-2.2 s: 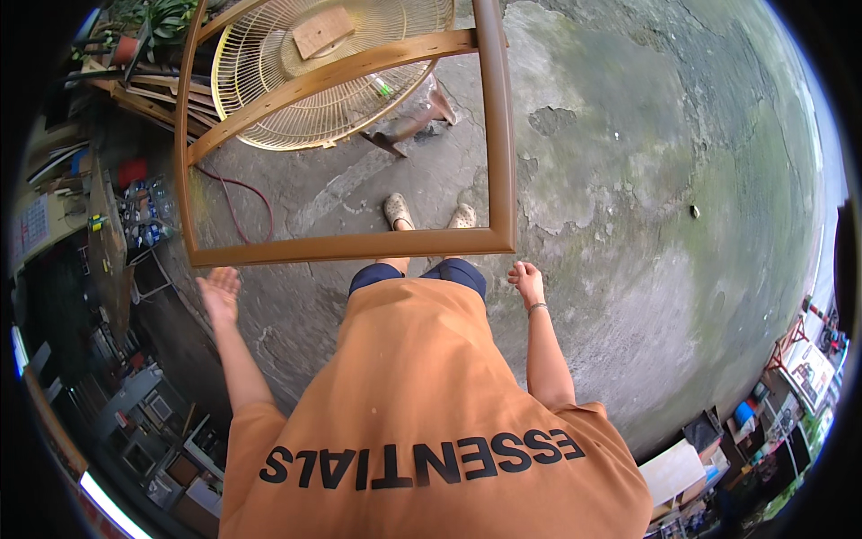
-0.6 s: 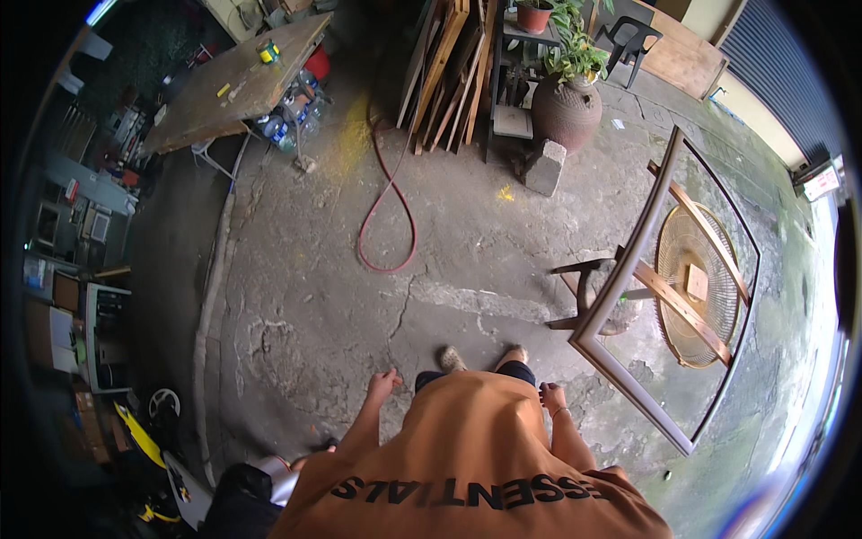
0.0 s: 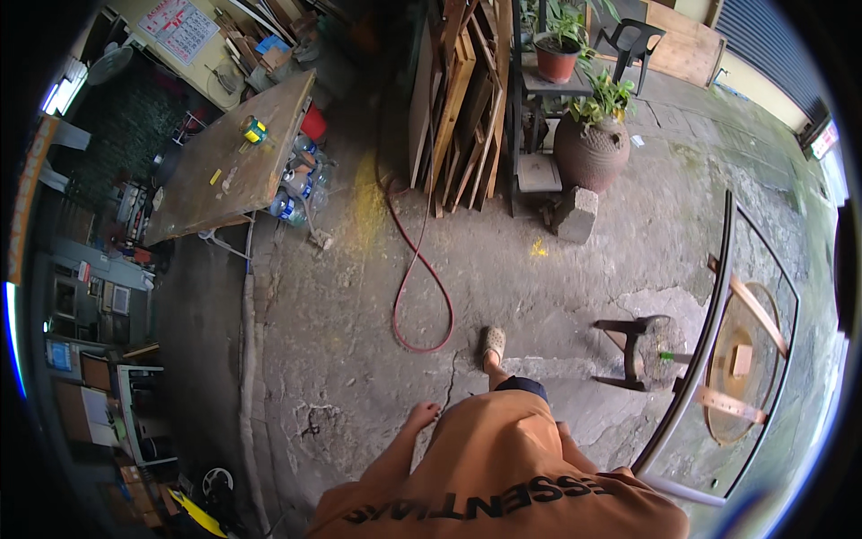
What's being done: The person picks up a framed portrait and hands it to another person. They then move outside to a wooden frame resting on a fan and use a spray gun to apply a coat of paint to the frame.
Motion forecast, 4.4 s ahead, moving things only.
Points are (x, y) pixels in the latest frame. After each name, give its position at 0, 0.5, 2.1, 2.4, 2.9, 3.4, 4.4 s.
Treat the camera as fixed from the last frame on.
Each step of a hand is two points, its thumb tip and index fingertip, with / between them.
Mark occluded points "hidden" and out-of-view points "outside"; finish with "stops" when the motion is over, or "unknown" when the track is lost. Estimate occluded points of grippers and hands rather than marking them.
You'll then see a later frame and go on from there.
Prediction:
spray gun with metal paint cup: hidden outside (480, 31) (579, 100) (713, 275) (818, 384) hidden
red air hose: (419, 276) (419, 276) (449, 100) (486, 140) (559, 235) (622, 345) (694, 243)
left hand: (439, 402)/(439, 407) (427, 214)/(424, 214) (464, 43)/(462, 45) (529, 120)/(532, 109) (594, 319)/(621, 301) (556, 312)/(552, 304) (599, 158)/(580, 161)
right hand: (546, 416)/(547, 418) (561, 304)/(558, 310) (483, 93)/(523, 81) (515, 98)/(551, 94) (652, 249)/(705, 258) (779, 354)/(777, 354) unknown

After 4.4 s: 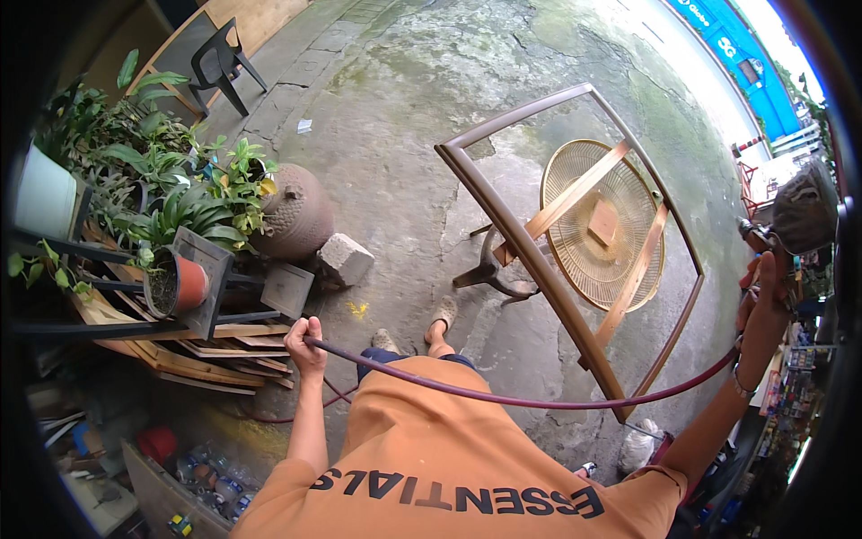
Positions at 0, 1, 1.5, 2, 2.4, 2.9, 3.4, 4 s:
spray gun with metal paint cup: (792, 220) (689, 127) (704, 138) (591, 98) (651, 73) (604, 108) (630, 124) (671, 164)
red air hose: (498, 400) (522, 335) (475, 308) (407, 340) (409, 301) (404, 330) (441, 316) (459, 303)
left hand: (313, 317)/(308, 337) (307, 297)/(313, 318) (299, 269)/(303, 293) (279, 260)/(285, 281) (277, 264)/(282, 284) (276, 257)/(281, 277) (280, 249)/(287, 271) (284, 243)/(291, 265)
right hand: (770, 254)/(752, 273) (677, 178)/(673, 174) (692, 175)/(684, 201) (587, 188)/(594, 209) (626, 130)/(629, 126) (587, 188)/(591, 197) (610, 181)/(606, 179) (643, 208)/(641, 214)

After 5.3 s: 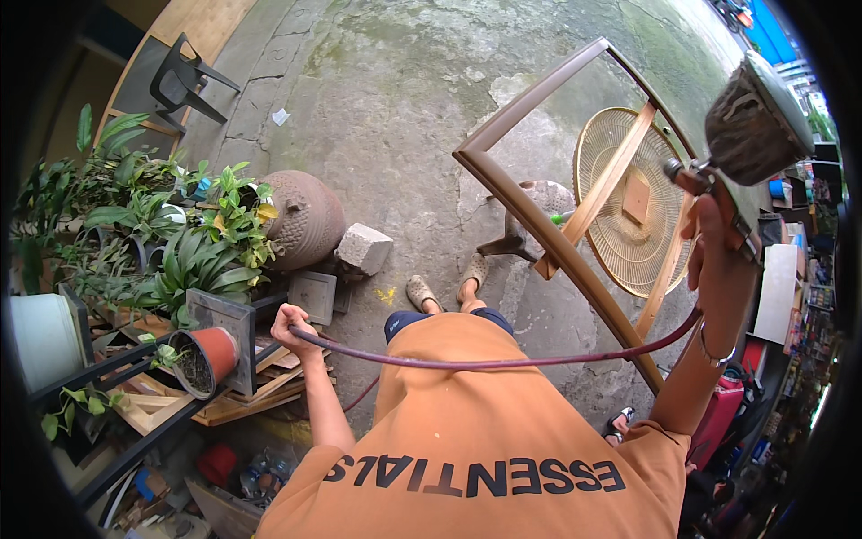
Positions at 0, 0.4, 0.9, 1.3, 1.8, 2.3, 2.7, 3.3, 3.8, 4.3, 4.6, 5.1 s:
spray gun with metal paint cup: (738, 148) (699, 156) (774, 69) (759, 73) (739, 59) (718, 58) (733, 78) (728, 85) (725, 83) (743, 100) (720, 73) (703, 51)
red air hose: (492, 364) (478, 378) (612, 204) (639, 170) (668, 137) (673, 168) (663, 155) (656, 172) (651, 171) (657, 161) (652, 177) (644, 159)
left hand: (284, 305)/(300, 318) (277, 296)/(298, 309) (344, 240)/(329, 289) (425, 182)/(381, 236) (358, 179)/(334, 228) (305, 195)/(304, 246) (334, 176)/(318, 233) (289, 193)/(286, 251) (289, 201)/(291, 250) (311, 192)/(301, 246) (276, 215)/(280, 266) (264, 244)/(273, 285)
right hand: (700, 198)/(696, 184) (680, 249)/(656, 230) (763, 86)/(756, 73) (751, 81)/(750, 75) (726, 66)/(717, 74) (713, 70)/(701, 81) (718, 79)/(709, 90) (713, 88)/(700, 103) (708, 86)/(697, 91) (723, 98)/(720, 107) (707, 82)/(693, 84) (695, 61)/(694, 55)

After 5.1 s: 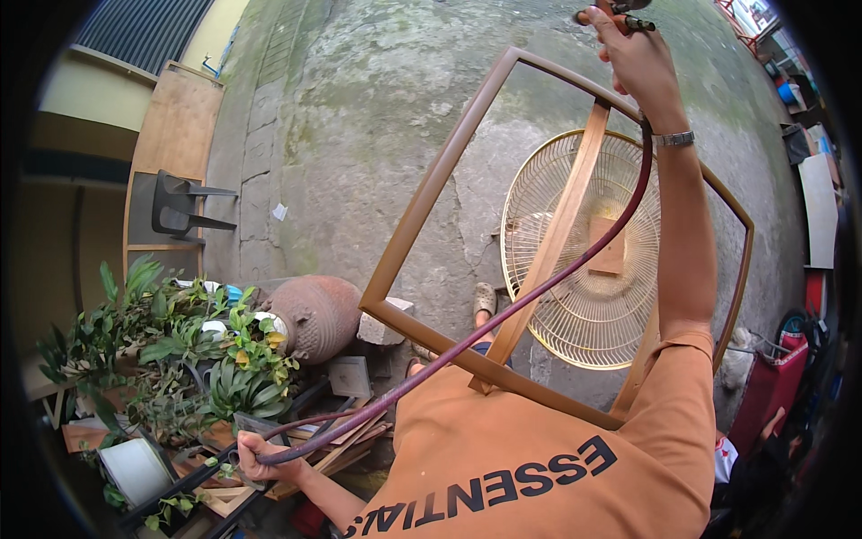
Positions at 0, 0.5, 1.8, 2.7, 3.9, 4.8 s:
spray gun with metal paint cup: (620, 11) (646, 36) outside hidden hidden hidden
red air hose: (498, 321) (507, 360) (595, 514) (715, 406) (769, 156) (736, 85)
left hand: (241, 436)/(260, 448) (270, 427)/(280, 436) (564, 452)/(561, 441) (614, 397)/(607, 402) (720, 240)/(720, 245) (706, 144)/(707, 146)
right hand: (615, 34)/(610, 23) (623, 58)/(615, 73) outside/(721, 532) unknown

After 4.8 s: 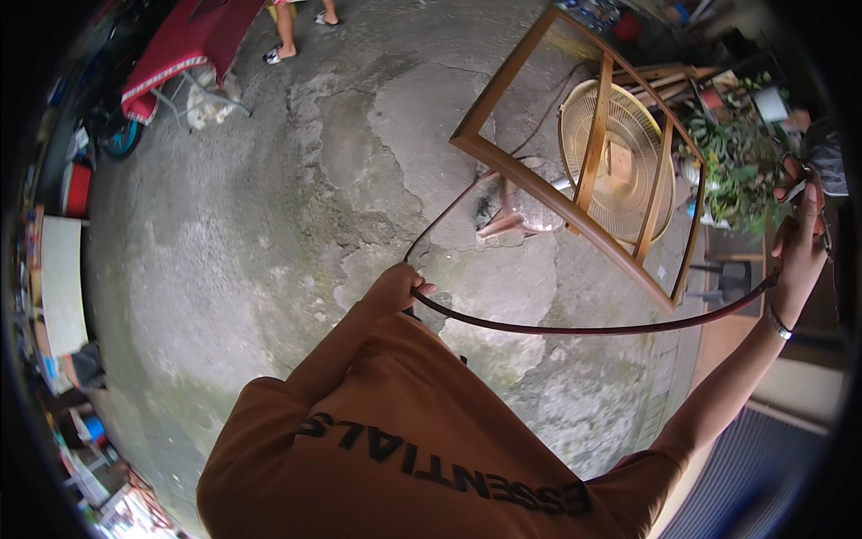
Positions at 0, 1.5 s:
spray gun with metal paint cup: (819, 168) (655, 63)
red air hose: (552, 330) (639, 277)
left hand: (433, 288)/(413, 293) (498, 289)/(493, 303)
right hand: (811, 189)/(796, 163) (658, 106)/(638, 94)

